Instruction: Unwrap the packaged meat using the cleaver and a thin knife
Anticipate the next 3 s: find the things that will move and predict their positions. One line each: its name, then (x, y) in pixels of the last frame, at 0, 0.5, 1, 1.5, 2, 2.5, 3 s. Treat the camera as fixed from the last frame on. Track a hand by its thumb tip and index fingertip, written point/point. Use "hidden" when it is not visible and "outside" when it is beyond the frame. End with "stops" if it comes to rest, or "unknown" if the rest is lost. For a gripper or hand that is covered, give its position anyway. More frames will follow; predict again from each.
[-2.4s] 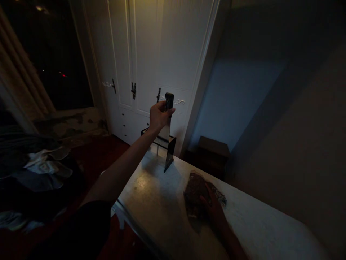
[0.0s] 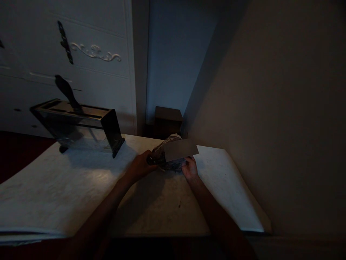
steel cleaver with black handle: (175, 151) (174, 142) (170, 140) (174, 138) (176, 137) (176, 139) (173, 140)
dark patterned cloth: (172, 160) (175, 160) (175, 160) (174, 163) (176, 161) (178, 167) (179, 165)
left hand: (157, 165)/(155, 160) (161, 162)/(161, 153) (162, 161)/(159, 158) stops
right hand: (184, 157)/(186, 153) (183, 154)/(186, 148) (184, 154)/(187, 147) (177, 159)/(179, 148) (165, 169)/(169, 150) (168, 166)/(165, 156) (185, 153)/(185, 149)

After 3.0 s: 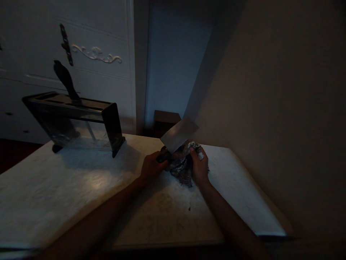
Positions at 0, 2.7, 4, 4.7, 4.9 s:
steel cleaver with black handle: (177, 137) (176, 149) (171, 140) (180, 141) (181, 141)
dark patterned cloth: (185, 163) (203, 153) (190, 162) (194, 160) (195, 161)
left hand: (166, 160)/(165, 158) (155, 161)/(152, 159) (158, 158)/(154, 157) (162, 161)/(160, 160) (163, 161)/(160, 161)
right hand: (191, 150)/(190, 146) (210, 144)/(211, 143) (191, 157)/(196, 147) (174, 166)/(169, 149) (176, 165)/(171, 146)

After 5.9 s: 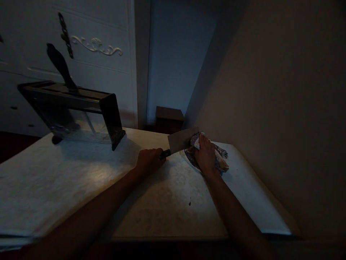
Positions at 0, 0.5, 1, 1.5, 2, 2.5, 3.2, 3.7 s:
steel cleaver with black handle: (180, 142) (175, 139) (181, 138) (180, 144) (182, 145) (182, 144) (187, 139) (182, 147)
dark patterned cloth: (211, 155) (211, 155) (205, 155) (209, 157) (217, 158) (218, 159) (209, 157) (214, 160)
left hand: (163, 157)/(160, 156) (162, 155)/(158, 154) (166, 159)/(162, 157) (166, 161)/(163, 158) (166, 161)/(163, 159) (165, 160)/(162, 159) (166, 160)/(163, 158) (168, 163)/(165, 160)
right hand: (198, 149)/(200, 134) (195, 149)/(191, 136) (182, 156)/(176, 139) (179, 150)/(183, 133) (191, 142)/(198, 131) (191, 143)/(199, 132) (175, 155)/(174, 137) (184, 145)/(187, 130)

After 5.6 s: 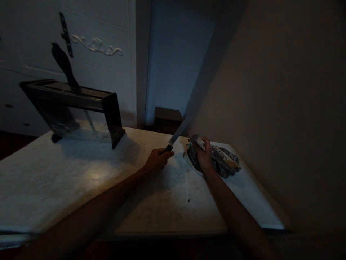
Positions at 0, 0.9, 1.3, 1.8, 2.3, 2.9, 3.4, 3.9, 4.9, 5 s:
steel cleaver with black handle: (179, 131) (186, 136) (183, 135) (180, 135) (185, 136) (184, 136) (183, 136) (186, 136) stops
left hand: (173, 152)/(166, 158) (172, 162)/(159, 164) (170, 160)/(159, 162) (167, 158)/(157, 159) (172, 161)/(159, 164) (169, 161)/(161, 162) (169, 160)/(162, 161) (170, 163)/(162, 163) (172, 165)/(166, 165) (172, 165)/(166, 165)

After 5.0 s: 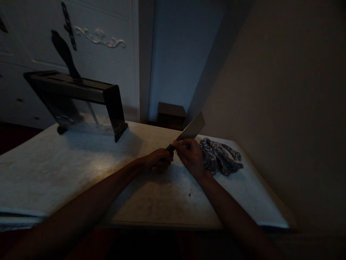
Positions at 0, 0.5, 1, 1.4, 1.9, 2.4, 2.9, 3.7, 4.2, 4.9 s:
steel cleaver with black handle: (190, 130) (179, 126) (176, 126) (178, 127) (175, 126) (172, 126) (177, 127) (182, 130) (183, 132) (181, 138)
dark patterned cloth: (218, 155) (219, 156) (218, 156) (218, 155) (217, 155) (216, 155) (215, 154) (215, 154) (216, 154) (213, 149)
left hand: (173, 160)/(167, 159) (168, 151)/(162, 153) (169, 149)/(162, 152) (173, 151)/(165, 155) (170, 149)/(163, 152) (166, 146)/(159, 149) (169, 150)/(161, 152) (174, 150)/(166, 151) (164, 146)/(160, 148) (157, 146)/(156, 148)
right hand: (178, 150)/(173, 142) (184, 144)/(180, 138) (180, 147)/(178, 141) (177, 146)/(177, 143) (179, 144)/(180, 143) (188, 138)/(189, 139) (190, 138)/(190, 137) (192, 137)/(194, 136) (200, 136)/(201, 135) (219, 132)/(215, 134)

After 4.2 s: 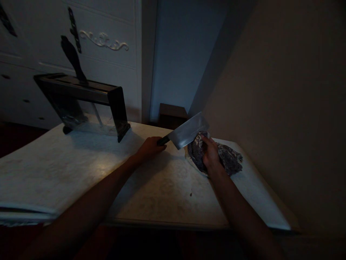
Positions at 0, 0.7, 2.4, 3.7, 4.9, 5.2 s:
steel cleaver with black handle: (185, 132) (183, 139) (176, 131) (189, 134) (183, 129) (179, 123)
dark patterned cloth: (217, 155) (214, 150) (214, 151) (217, 156) (225, 153) (224, 153)
left hand: (166, 146)/(162, 148) (159, 146)/(157, 148) (158, 143)/(155, 146) (165, 151)/(164, 153) (165, 148)/(162, 150) (168, 146)/(162, 148)
right hand: (201, 136)/(203, 135) (220, 133)/(216, 135) (213, 137)/(211, 138) (179, 151)/(173, 138) (204, 137)/(202, 135) (202, 138)/(200, 136)

